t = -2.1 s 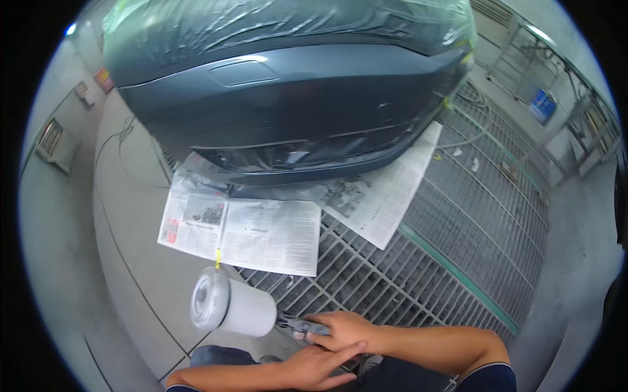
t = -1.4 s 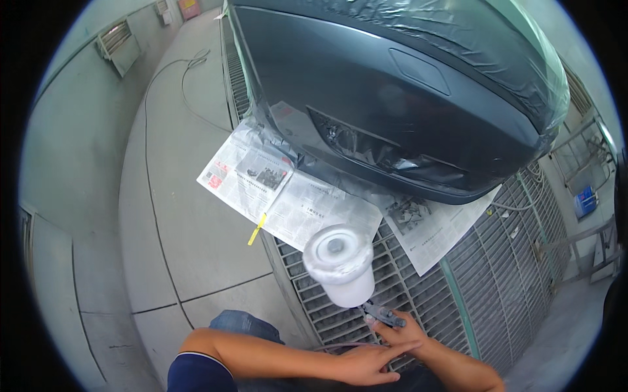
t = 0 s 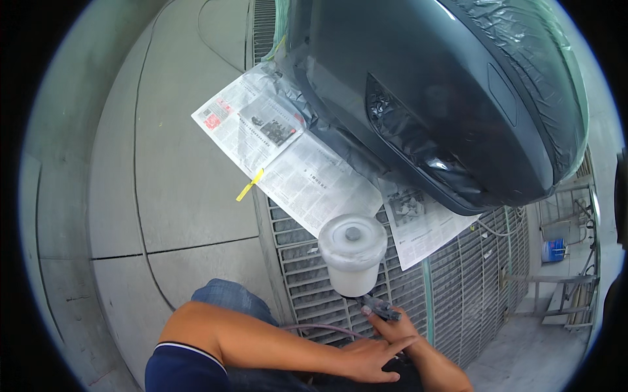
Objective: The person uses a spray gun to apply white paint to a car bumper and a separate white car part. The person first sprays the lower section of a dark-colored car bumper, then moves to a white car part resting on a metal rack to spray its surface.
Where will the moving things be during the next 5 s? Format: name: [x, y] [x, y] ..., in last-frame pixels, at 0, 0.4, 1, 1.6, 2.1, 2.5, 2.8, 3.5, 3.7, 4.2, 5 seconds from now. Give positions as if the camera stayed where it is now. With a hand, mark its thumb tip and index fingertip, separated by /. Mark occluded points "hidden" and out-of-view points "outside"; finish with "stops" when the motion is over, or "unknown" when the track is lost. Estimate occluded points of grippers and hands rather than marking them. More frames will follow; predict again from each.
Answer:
spray gun with white paint cup: [354, 271] [339, 273] [330, 274] [320, 275] [319, 274] [319, 273] [318, 273] [314, 279] [313, 278] [317, 278] [318, 279]
left hand: [394, 375]/[415, 333] [391, 377]/[409, 335] [389, 379]/[405, 337] [383, 381]/[401, 336] [381, 382]/[397, 336] [374, 382]/[393, 334] [374, 383]/[397, 334] [370, 387]/[397, 339] [371, 385]/[399, 337] [374, 381]/[403, 337] [379, 377]/[412, 334]
right hand: [366, 315]/[367, 312] [363, 319]/[359, 309] [359, 319]/[356, 304] [356, 319]/[352, 302] [355, 318]/[351, 307] [353, 315]/[348, 306] [351, 318]/[348, 310] [349, 322]/[345, 312] [349, 321]/[343, 313] [352, 322]/[347, 306] [354, 322]/[350, 305]

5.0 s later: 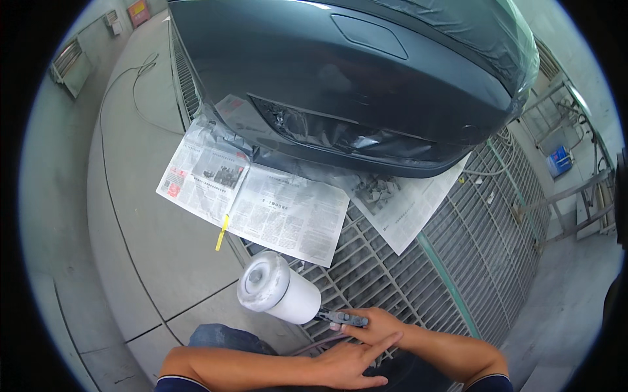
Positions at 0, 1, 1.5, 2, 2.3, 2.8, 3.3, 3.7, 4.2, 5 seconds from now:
left hand: [381, 379]/[400, 329] [376, 378]/[390, 325] [376, 380]/[391, 327] [376, 382]/[390, 328] [374, 383]/[390, 329] [372, 382]/[387, 328] [371, 385]/[388, 330] stops

